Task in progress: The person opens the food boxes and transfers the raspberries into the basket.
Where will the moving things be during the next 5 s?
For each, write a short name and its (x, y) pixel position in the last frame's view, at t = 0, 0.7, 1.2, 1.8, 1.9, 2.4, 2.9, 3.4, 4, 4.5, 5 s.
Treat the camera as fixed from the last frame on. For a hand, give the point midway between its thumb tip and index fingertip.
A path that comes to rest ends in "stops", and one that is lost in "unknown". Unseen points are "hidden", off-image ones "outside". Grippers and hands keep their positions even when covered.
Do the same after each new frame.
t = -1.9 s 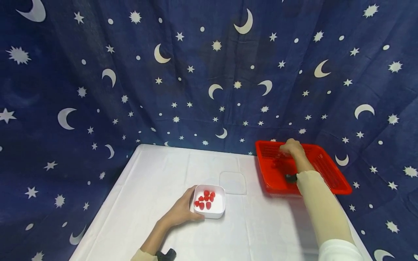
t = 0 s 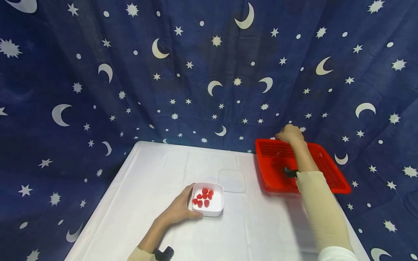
red raspberry: (195, 202) (195, 202) (195, 202) (195, 202) (195, 202) (196, 199) (203, 187) (220, 161) (257, 135) (278, 138) hidden
right hand: (282, 136) (204, 175) (197, 197) (197, 203) (197, 202) (197, 203) (203, 191) (220, 163) (258, 136) (283, 138) (287, 152)

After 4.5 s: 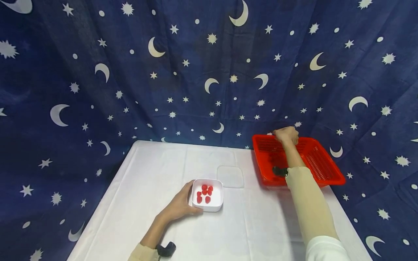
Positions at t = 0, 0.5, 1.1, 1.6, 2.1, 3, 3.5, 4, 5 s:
red raspberry: (208, 199) (208, 199) (208, 199) (208, 199) (208, 199) (208, 199) (208, 199) (207, 197) (208, 178)
right hand: (280, 133) (284, 148) (283, 153) (288, 142) (262, 127) (211, 196) (209, 202) (207, 201) (209, 179)

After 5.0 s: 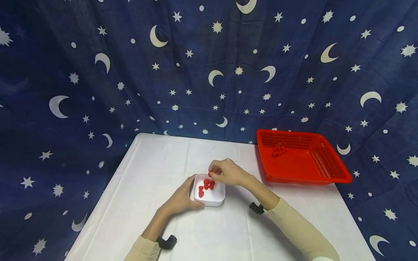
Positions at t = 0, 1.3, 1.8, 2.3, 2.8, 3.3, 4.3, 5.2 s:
red raspberry: (210, 174) (265, 123) hidden hidden hidden hidden hidden hidden
small white food pick: (218, 173) (271, 124) hidden hidden hidden hidden (223, 147) hidden
right hand: (211, 175) (270, 120) unknown

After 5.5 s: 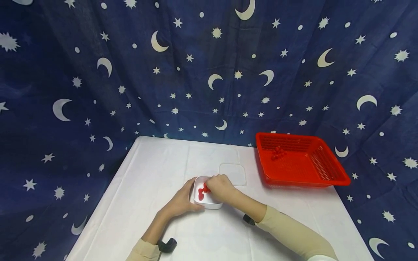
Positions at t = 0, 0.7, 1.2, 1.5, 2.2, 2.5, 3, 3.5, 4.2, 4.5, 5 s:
red raspberry: (210, 189) (210, 188) (212, 172) (220, 153) (259, 114) (273, 116) (283, 133) (283, 147) (281, 150) hidden hidden
small white food pick: hidden hidden (216, 171) (227, 151) hidden hidden hidden hidden hidden hidden hidden
right hand: (212, 189) (214, 192) (213, 175) (221, 155) (262, 114) (276, 116) (288, 129) (288, 146) (284, 149) (287, 149) (287, 136)

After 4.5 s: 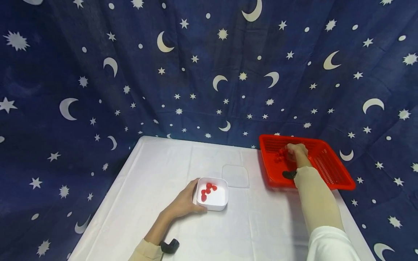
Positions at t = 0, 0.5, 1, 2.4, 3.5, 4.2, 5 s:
red raspberry: (214, 188) (214, 188) (214, 188) (214, 188) (213, 178) (233, 138) (275, 124)
small white food pick: hidden hidden hidden hidden (213, 176) (238, 140) hidden
right hand: (291, 151) (292, 139) (283, 122) (217, 189) (214, 180) (234, 139) (278, 123)

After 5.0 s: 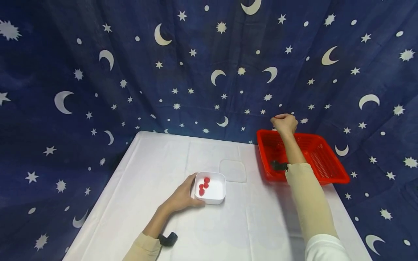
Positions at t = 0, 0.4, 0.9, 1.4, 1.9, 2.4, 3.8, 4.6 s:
red raspberry: (273, 120) (282, 136) hidden hidden hidden hidden hidden hidden
right hand: (276, 119) (291, 134) (287, 146) (283, 150) (287, 147) (279, 134) (210, 179) (207, 183)

